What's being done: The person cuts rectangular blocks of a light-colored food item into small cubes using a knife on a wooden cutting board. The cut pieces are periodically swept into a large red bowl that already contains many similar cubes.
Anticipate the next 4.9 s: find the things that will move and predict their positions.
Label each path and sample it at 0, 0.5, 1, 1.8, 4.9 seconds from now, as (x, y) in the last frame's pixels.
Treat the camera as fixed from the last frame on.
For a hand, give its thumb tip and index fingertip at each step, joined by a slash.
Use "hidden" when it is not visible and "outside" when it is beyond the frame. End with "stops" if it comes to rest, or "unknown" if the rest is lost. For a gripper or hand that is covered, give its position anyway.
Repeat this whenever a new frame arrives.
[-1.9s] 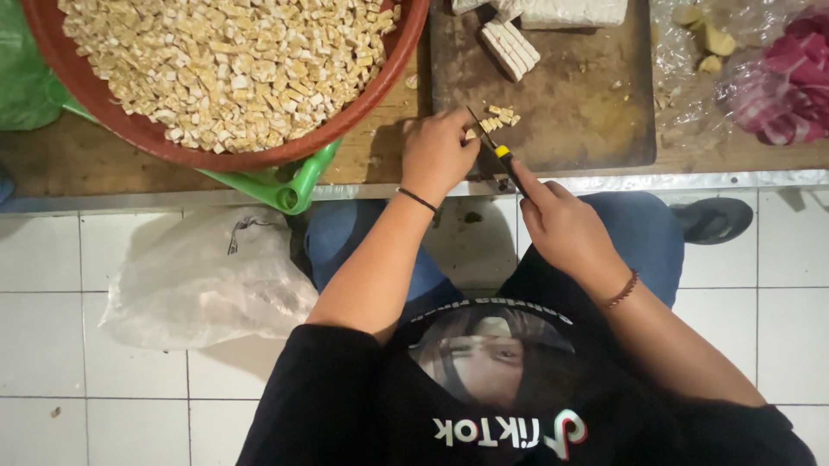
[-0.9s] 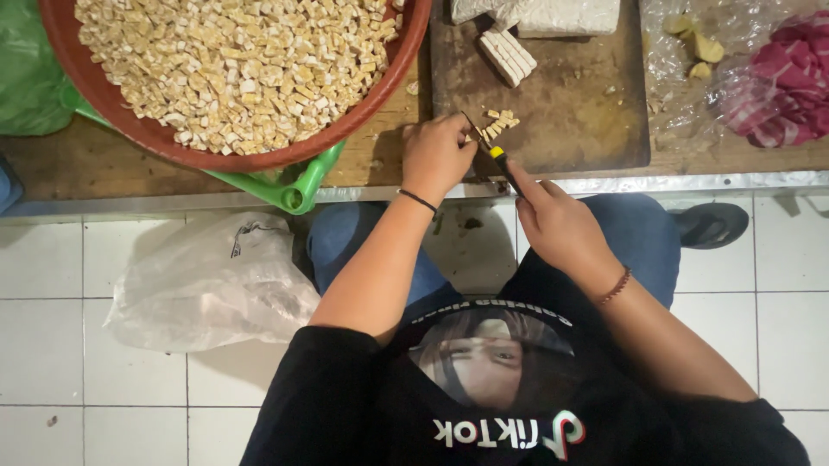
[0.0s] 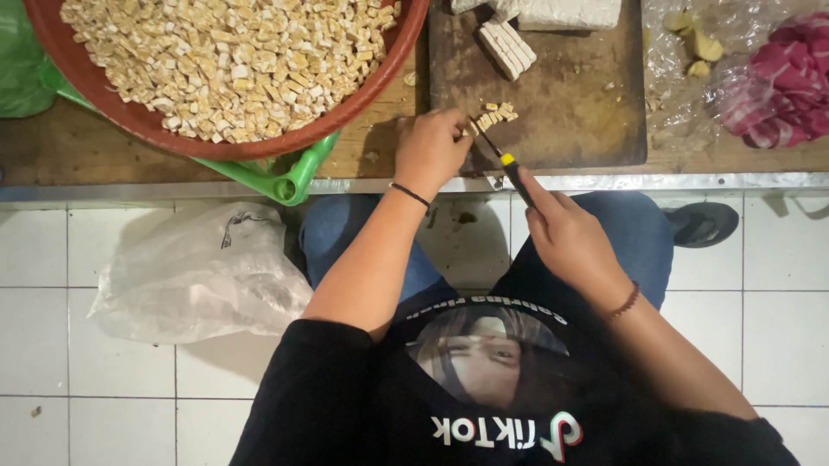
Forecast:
black and yellow utility knife: (506, 160) (504, 167) (511, 163) (521, 171) hidden
left hand: (468, 138)/(460, 131) (468, 135)/(464, 130) (468, 135)/(459, 131) (472, 130)/(464, 128) outside
right hand: (531, 213)/(524, 169) (527, 217)/(519, 175) (535, 215)/(529, 173) (549, 219)/(540, 178) unknown

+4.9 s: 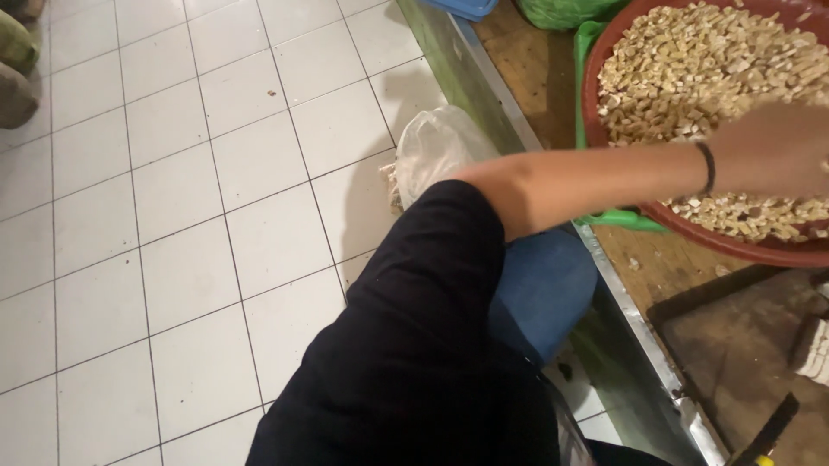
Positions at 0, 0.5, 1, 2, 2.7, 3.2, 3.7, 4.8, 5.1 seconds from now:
black and yellow utility knife: hidden hidden hidden outside outside outside (698, 423) (687, 409) (690, 431)
pale tempeh strip: hidden hidden hidden (772, 351) (752, 327) (688, 351) (693, 352) (692, 352) (686, 351)
left hand: outside/(821, 166) (817, 366)/outside (755, 359)/(779, 348) (760, 369)/(807, 337) (725, 325)/(758, 318) (664, 344)/(698, 336) (696, 362)/(700, 355) (697, 359)/(693, 351) (688, 362)/(700, 350)

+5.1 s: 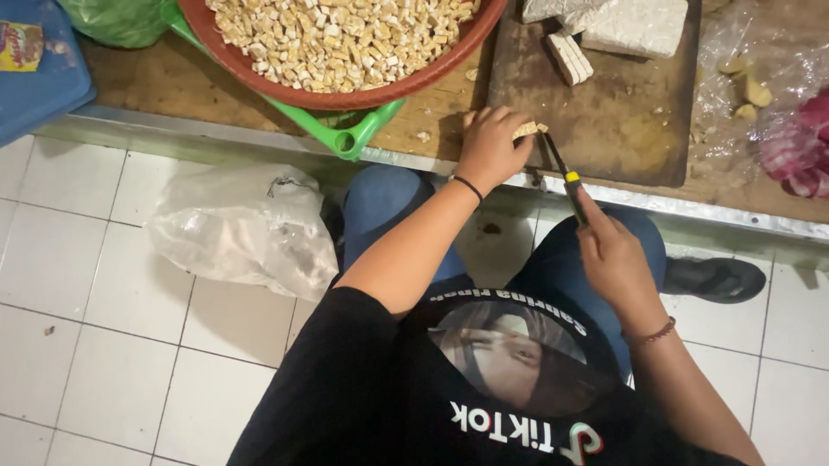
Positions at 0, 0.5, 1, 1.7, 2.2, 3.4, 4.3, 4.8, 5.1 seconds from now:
black and yellow utility knife: (571, 177) (546, 147) (554, 171) (542, 143) (548, 168) (543, 158) (543, 144) (536, 144) (538, 150)
pale tempeh strip: (522, 131) (517, 128) (518, 129) (514, 128) (515, 130) (511, 131) stops
left hand: (530, 136)/(527, 120) (527, 130)/(525, 121) (527, 131)/(524, 121) (523, 132)/(521, 123) (524, 132)/(519, 123) (519, 131)/(516, 126) stops
right hand: (583, 229)/(579, 189) (558, 198)/(555, 158) (564, 221)/(559, 183) (555, 193)/(551, 154) (560, 216)/(555, 178) (555, 208)/(551, 169) (555, 196)/(551, 156) (550, 192)/(544, 154) (552, 200)/(546, 161)

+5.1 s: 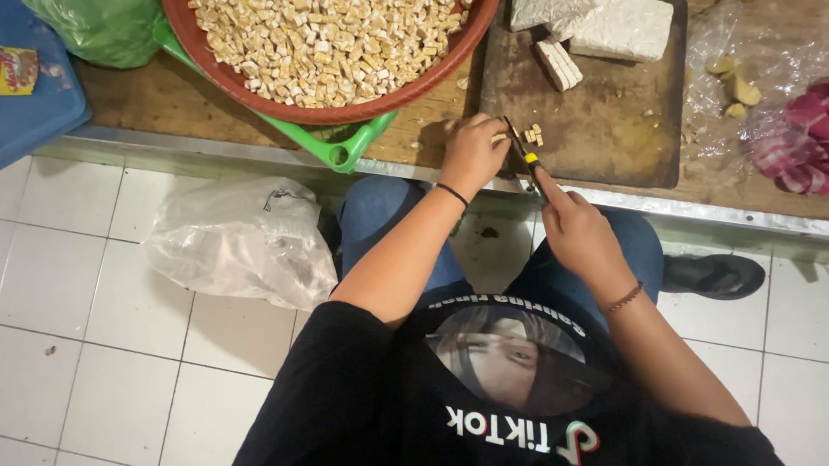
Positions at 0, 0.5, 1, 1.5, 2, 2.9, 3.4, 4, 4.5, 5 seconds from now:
black and yellow utility knife: (531, 158) (550, 171) (528, 159) (539, 181) (528, 162) (546, 176) (523, 158) (543, 171) (525, 159) (534, 160)
left hand: (507, 140)/(506, 133) (512, 145)/(507, 124) (505, 140)/(502, 132) (506, 140)/(503, 133) (502, 142)/(499, 134) (508, 146)/(500, 123) (503, 141)/(499, 132) (505, 146)/(498, 123) (504, 141)/(502, 133) (510, 132)/(507, 115)
right hand: (548, 207)/(540, 169) (563, 222)/(557, 184) (544, 209)/(536, 168) (555, 230)/(548, 191) (546, 213)/(539, 172) (561, 226)/(554, 188) (540, 208)/(531, 169) (558, 221)/(552, 183) (543, 208)/(535, 171) (552, 208)/(544, 171)

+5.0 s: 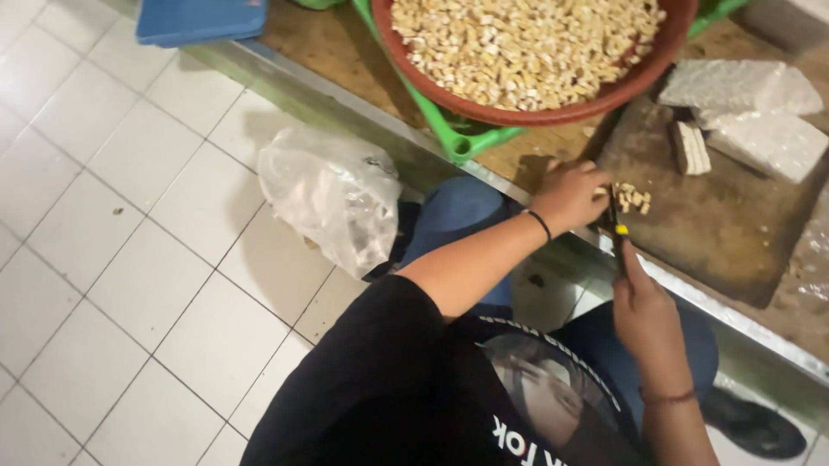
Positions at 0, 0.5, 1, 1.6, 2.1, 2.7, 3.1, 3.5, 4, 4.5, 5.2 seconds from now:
black and yellow utility knife: (622, 230) (632, 220) (630, 208) (630, 237) (614, 242) (606, 225) (609, 247) (610, 236) (604, 230) (615, 242) (602, 232)
left hand: (606, 196)/(609, 180) (613, 190)/(613, 178) (615, 189)/(615, 180) (609, 189)/(609, 177) (593, 193)/(585, 187) (587, 196)/(584, 188) (588, 196)/(584, 187) (584, 195)/(582, 186) (584, 195)/(580, 188) stops
right hand: (621, 282)/(628, 244) (634, 271)/(639, 234) (637, 260)/(639, 224) (635, 288)/(641, 250) (608, 296)/(617, 258) (602, 277)/(608, 237) (607, 296)/(613, 257) (607, 290)/(616, 250) (603, 282)/(608, 242) (613, 296)/(621, 256) (602, 284)/(608, 243)

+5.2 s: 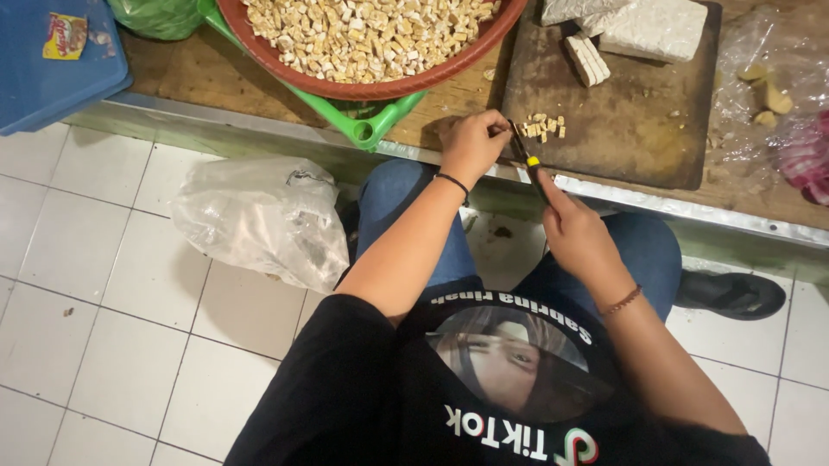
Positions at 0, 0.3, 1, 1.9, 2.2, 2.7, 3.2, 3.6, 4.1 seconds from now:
black and yellow utility knife: (532, 162) (552, 178) (613, 97) (627, 86) (621, 83) (627, 84) (626, 83) (623, 93) (619, 92)
bunch of small tempeh cubes: (543, 127) (543, 127) (551, 122) (578, 86) (585, 71) hidden hidden hidden hidden
left hand: (510, 133)/(506, 131) (512, 131)/(509, 128) (549, 138)/(547, 102) (586, 85)/(571, 83) (612, 50)/(600, 63) outside outside (531, 103)/(531, 89) (555, 112)/(558, 95)
right hand: (549, 211)/(541, 171) (570, 226)/(564, 189) (637, 139)/(641, 111) (646, 130)/(656, 102) (640, 124)/(651, 99) (647, 128)/(658, 107) (649, 134)/(662, 106) (646, 142)/(654, 113) (640, 135)/(650, 107)

